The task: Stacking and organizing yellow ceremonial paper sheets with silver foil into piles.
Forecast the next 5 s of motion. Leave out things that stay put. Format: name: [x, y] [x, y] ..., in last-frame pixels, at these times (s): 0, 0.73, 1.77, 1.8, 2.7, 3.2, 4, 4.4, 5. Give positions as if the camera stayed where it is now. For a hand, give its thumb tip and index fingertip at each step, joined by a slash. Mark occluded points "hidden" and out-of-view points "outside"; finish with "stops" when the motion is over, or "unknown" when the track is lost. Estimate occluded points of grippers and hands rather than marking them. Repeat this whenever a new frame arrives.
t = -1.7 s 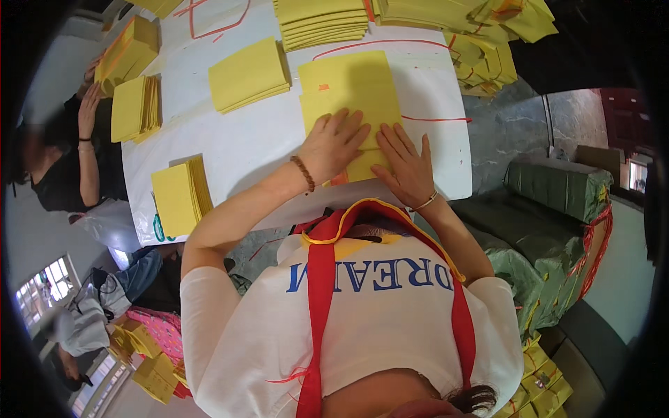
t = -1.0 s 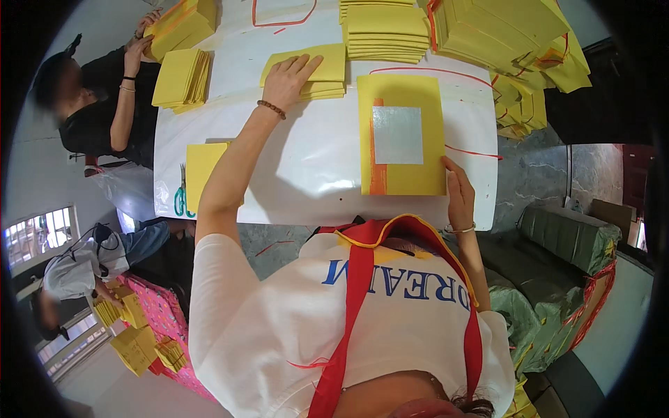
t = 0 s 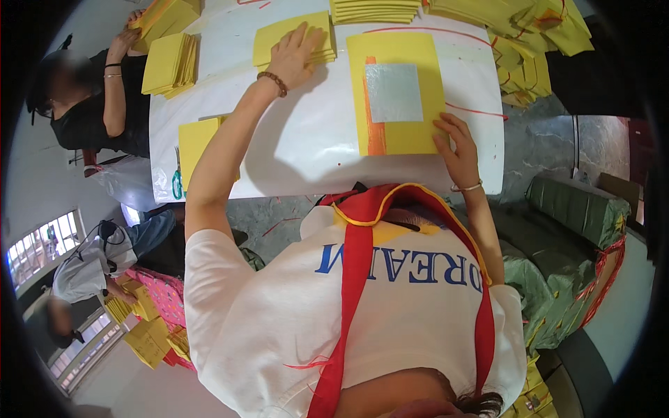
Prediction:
yellow joss paper bundle with silver foil: [396, 92] [397, 90] [396, 88] [397, 87] [403, 100] [398, 99] [397, 98] [392, 89] [295, 37]
left hand: [306, 64]/[316, 33] [376, 133]/[376, 132] [373, 128]/[374, 128] [374, 129]/[375, 128] [360, 109]/[358, 106] [361, 102]/[359, 103] [412, 140]/[415, 109] [387, 106]/[405, 85] [292, 54]/[307, 34]
right hand: [437, 137]/[438, 123] [454, 127]/[437, 122] [442, 134]/[437, 122] [440, 134]/[436, 122] [430, 119]/[435, 100] [425, 118]/[434, 93] [417, 142]/[429, 113] [462, 123]/[454, 105] [461, 129]/[447, 117]

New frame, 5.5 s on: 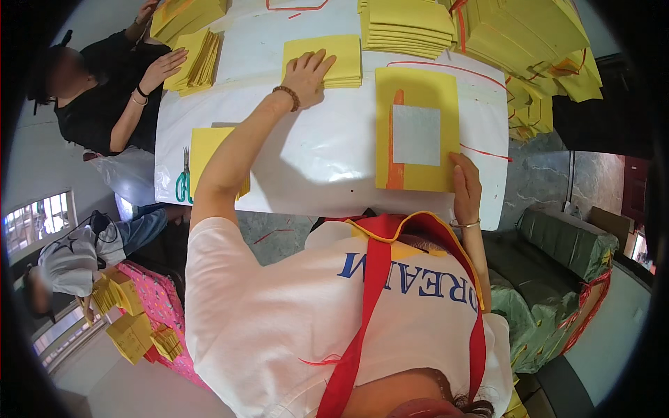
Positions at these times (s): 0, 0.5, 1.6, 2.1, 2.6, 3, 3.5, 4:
left hand: [319, 84]/[331, 56] [390, 184]/[407, 161] [394, 155]/[392, 158] [373, 151]/[394, 144] [379, 155]/[379, 147] [379, 137]/[382, 144] [422, 159]/[420, 138] [418, 173]/[418, 145]
right hand: [459, 169]/[454, 156] [453, 166]/[445, 159] [441, 181]/[451, 151] [447, 168]/[453, 152] [438, 164]/[445, 146] [436, 151]/[447, 130] [433, 152]/[446, 132] [418, 183]/[433, 155]

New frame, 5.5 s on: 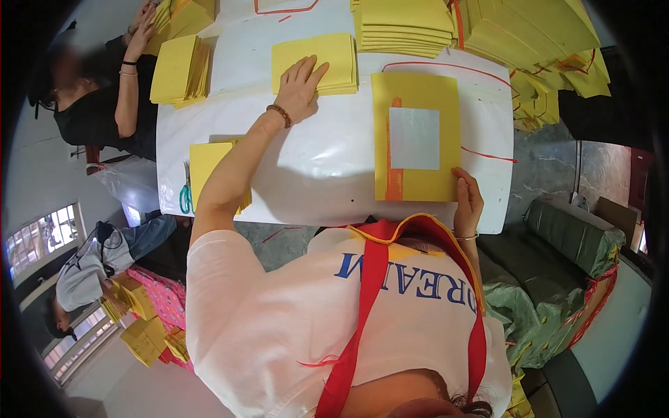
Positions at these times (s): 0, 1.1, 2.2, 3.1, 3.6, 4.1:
yellow joss paper bundle with silver foil: [416, 137] [413, 129] [415, 128] [414, 153] [415, 135] [413, 134]
left hand: [313, 93]/[326, 65] [386, 195]/[398, 169] [392, 167]/[389, 171] [370, 183]/[391, 176] [381, 141]/[377, 142] [380, 138]/[369, 134]
right hand: [461, 181]/[456, 170] [449, 171]/[449, 158] [469, 171]/[451, 159] [449, 192]/[448, 179] [447, 152]/[458, 130] [444, 150]/[453, 132]

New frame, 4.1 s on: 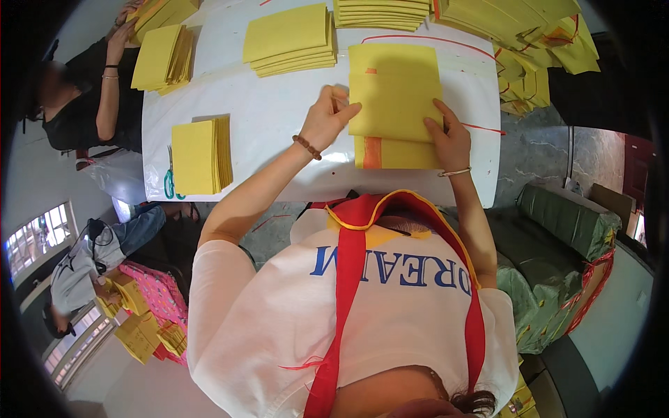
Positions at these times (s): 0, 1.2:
left hand: [360, 109]/[349, 107] [400, 132]/[413, 110]
right hand: [427, 121]/[436, 103] [460, 132]/[449, 115]

